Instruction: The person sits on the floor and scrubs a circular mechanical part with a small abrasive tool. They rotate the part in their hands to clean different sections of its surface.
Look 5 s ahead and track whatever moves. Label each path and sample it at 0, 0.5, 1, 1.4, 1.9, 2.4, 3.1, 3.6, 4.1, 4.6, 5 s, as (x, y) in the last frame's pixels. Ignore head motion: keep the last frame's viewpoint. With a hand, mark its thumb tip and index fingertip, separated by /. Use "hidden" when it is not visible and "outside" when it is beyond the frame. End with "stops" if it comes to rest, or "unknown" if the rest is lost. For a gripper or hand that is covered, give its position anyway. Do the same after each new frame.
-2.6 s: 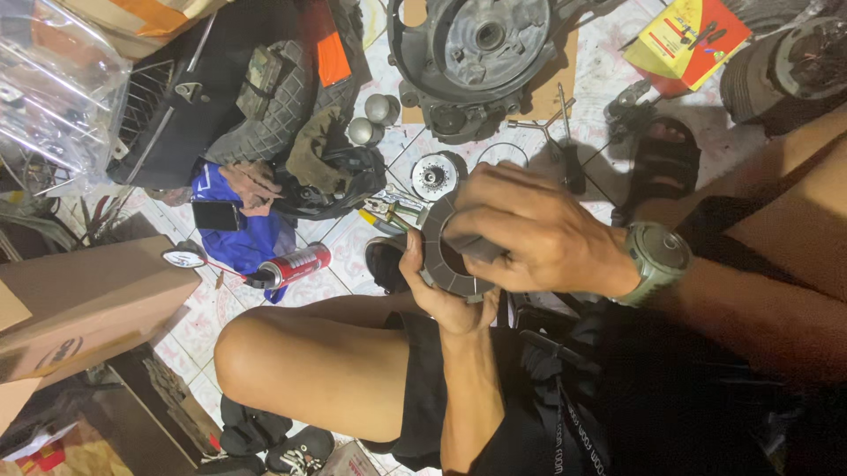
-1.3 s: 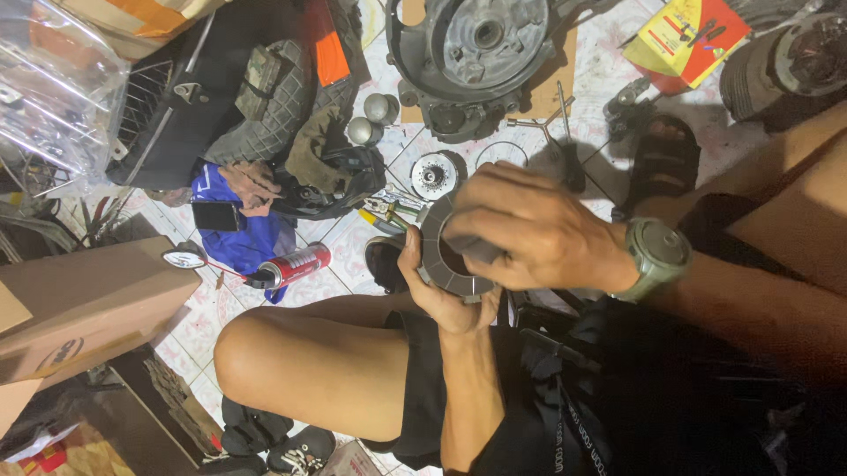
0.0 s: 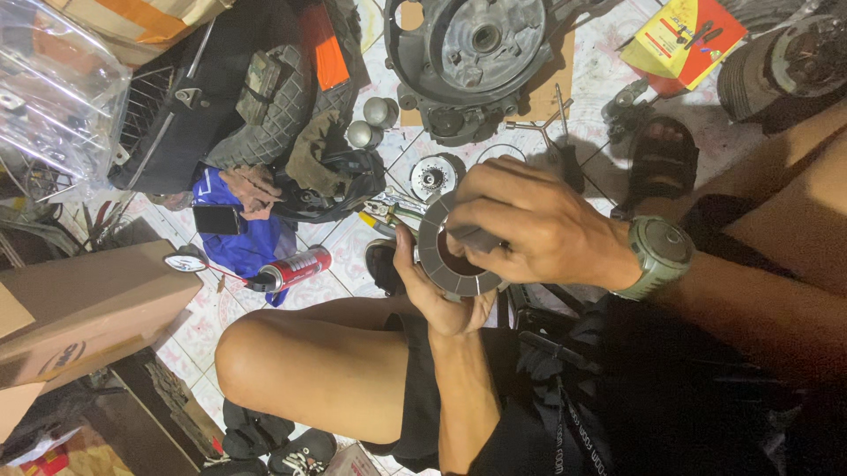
segmented ring-shaped clutch plate: (463, 246) (463, 246) (463, 246) (464, 243) (465, 248) (470, 231) (412, 104) (408, 88) (400, 89) (399, 95) (395, 98)
small dark abrasive piece: (482, 241) (479, 241) (478, 242) (477, 257) (479, 256) (488, 233) (429, 61) (419, 53) (405, 56) (399, 75) (393, 64)
left hand: (401, 237)/(465, 207) (400, 240)/(466, 216) (401, 239)/(468, 210) (400, 237)/(472, 222) (393, 230)/(473, 220) (396, 201)/(485, 192) (321, 61)/(450, 36) (314, 53)/(468, 40) (305, 49)/(456, 32) (305, 62)/(452, 63) (307, 67)/(445, 62)
right hand: (462, 240)/(449, 232) (462, 242)/(450, 237) (463, 244)/(447, 237) (460, 253)/(444, 247) (460, 260)/(440, 250) (460, 240)/(453, 228) (395, 71)/(387, 56) (375, 74)/(380, 39) (361, 78)/(361, 47) (361, 99)/(359, 66) (348, 87)/(356, 61)

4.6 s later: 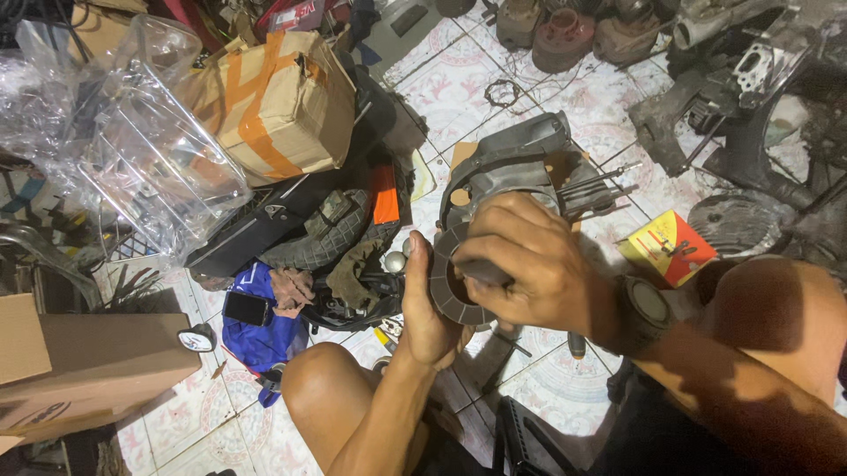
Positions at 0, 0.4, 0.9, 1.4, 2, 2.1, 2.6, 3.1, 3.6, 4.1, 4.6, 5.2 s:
segmented ring-shaped clutch plate: (472, 274) (469, 274) (469, 276) (465, 282) (466, 283) (467, 283) (468, 284) (466, 286) (467, 280) (461, 287) stops
small dark abrasive piece: (484, 272) (482, 266) (481, 273) (479, 285) (477, 297) (478, 289) (478, 295) (478, 304) (478, 287) (470, 292) (467, 298) (468, 306)
left hand: (416, 242)/(511, 261) (415, 244)/(507, 260) (411, 245)/(487, 224) (410, 248)/(486, 224) (411, 250)/(485, 243) (411, 248)/(487, 232) (411, 251)/(483, 237) (413, 252)/(489, 246) (420, 252)/(483, 247) (422, 258)/(471, 237) (420, 259)/(470, 240) (421, 257)/(466, 252)
right hand: (457, 281)/(460, 261) (451, 272)/(459, 259) (451, 280)/(457, 264) (448, 291)/(456, 265) (449, 305)/(453, 280) (452, 297)/(455, 270) (452, 305)/(455, 278) (452, 308)/(456, 286) (454, 287)/(456, 274) (447, 303)/(450, 279) (443, 305)/(449, 282) (443, 309)/(447, 288)

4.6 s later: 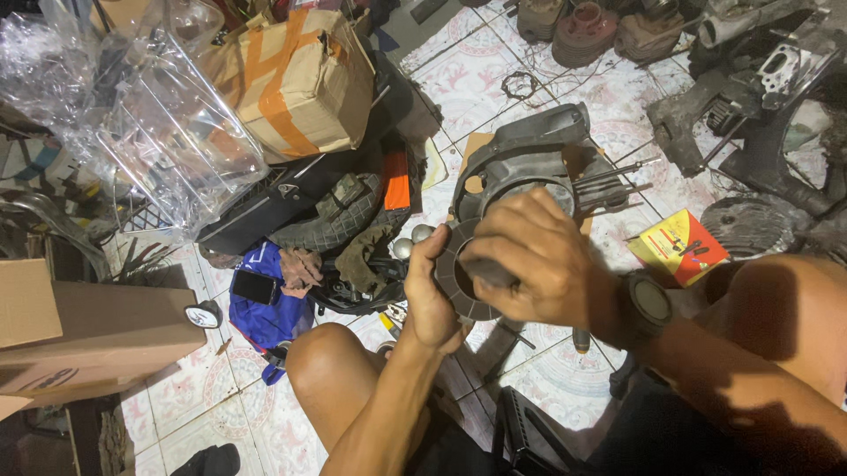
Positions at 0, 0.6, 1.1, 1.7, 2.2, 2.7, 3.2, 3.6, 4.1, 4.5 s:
left hand: (440, 235)/(490, 219) (440, 234)/(486, 230) (440, 236)/(487, 235) (444, 234)/(488, 231) (445, 234)/(485, 228) (445, 235)/(490, 238) (444, 235)/(495, 219) (442, 237)/(481, 239) (444, 228)/(512, 235) (439, 227)/(514, 235)
right hand: (465, 279)/(472, 256) (463, 283)/(468, 262) (466, 295)/(463, 272) (469, 277)/(476, 261) (466, 278)/(471, 262) (470, 287)/(473, 266) (471, 273)/(476, 255) (471, 278)/(476, 256) (472, 271)/(478, 254) (464, 286)/(474, 266)

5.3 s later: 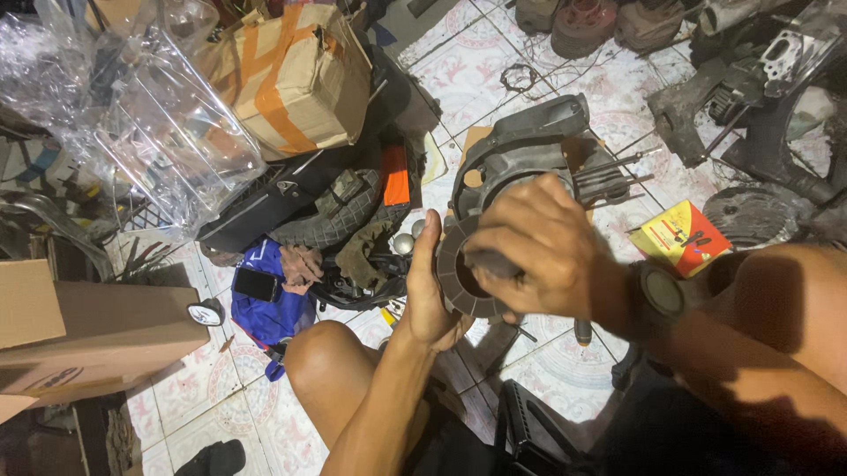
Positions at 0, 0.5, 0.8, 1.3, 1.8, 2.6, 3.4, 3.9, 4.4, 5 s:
left hand: (435, 221)/(518, 247) (438, 220)/(518, 242) (428, 226)/(514, 245) (434, 222)/(518, 237) (436, 220)/(511, 229) (436, 221)/(517, 244) (438, 220)/(516, 240) (438, 219)/(516, 240) (437, 220)/(521, 248) (433, 233)/(504, 243)

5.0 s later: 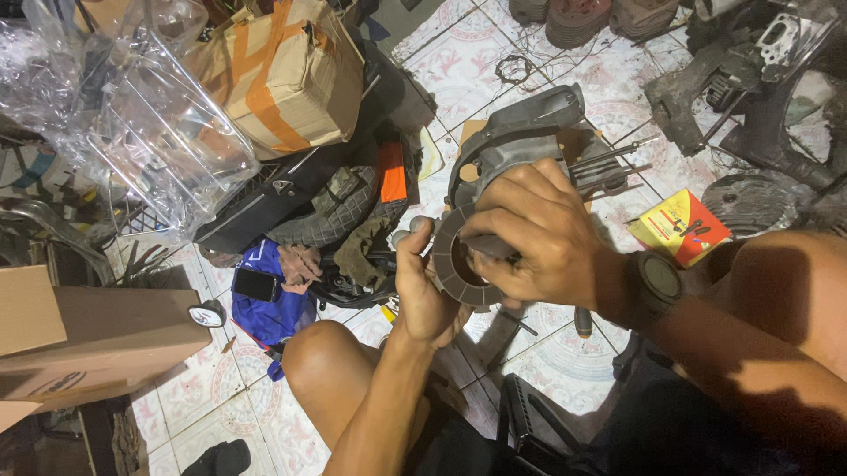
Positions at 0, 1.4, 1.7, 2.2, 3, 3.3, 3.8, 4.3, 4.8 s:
small dark abrasive piece: (490, 246) (481, 265) (481, 265) (482, 267) (484, 255) (484, 256) stops

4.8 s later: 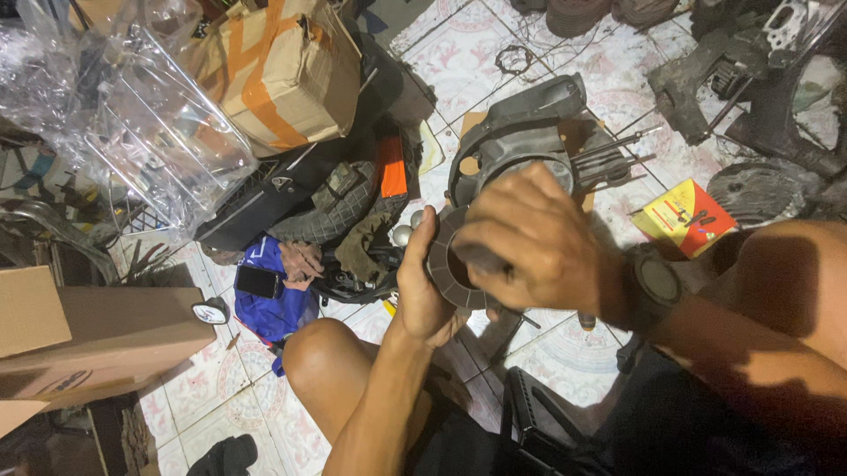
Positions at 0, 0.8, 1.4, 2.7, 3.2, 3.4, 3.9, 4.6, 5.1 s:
segmented ring-shaped clutch plate: (468, 259) (468, 259) (468, 260) (467, 259) (467, 259) (467, 260) (466, 257) (449, 230) (459, 226)
small dark abrasive piece: (482, 258) (481, 258) (482, 261) (480, 268) (480, 265) (480, 261) (480, 262) (484, 239) hidden
left hand: (434, 216)/(503, 236) (432, 214)/(505, 237) (430, 216)/(508, 247) (433, 215)/(501, 240) (431, 216)/(502, 243) (429, 215)/(510, 248) (429, 214)/(504, 238) (389, 212)/(462, 187) (400, 210)/(474, 191)
right hand: (459, 267)/(461, 245) (457, 262)/(461, 246) (461, 269)/(463, 244) (455, 274)/(460, 253) (456, 275)/(463, 252) (456, 268)/(463, 248) (463, 267)/(464, 248) (473, 250)/(453, 193) (469, 271)/(431, 250)

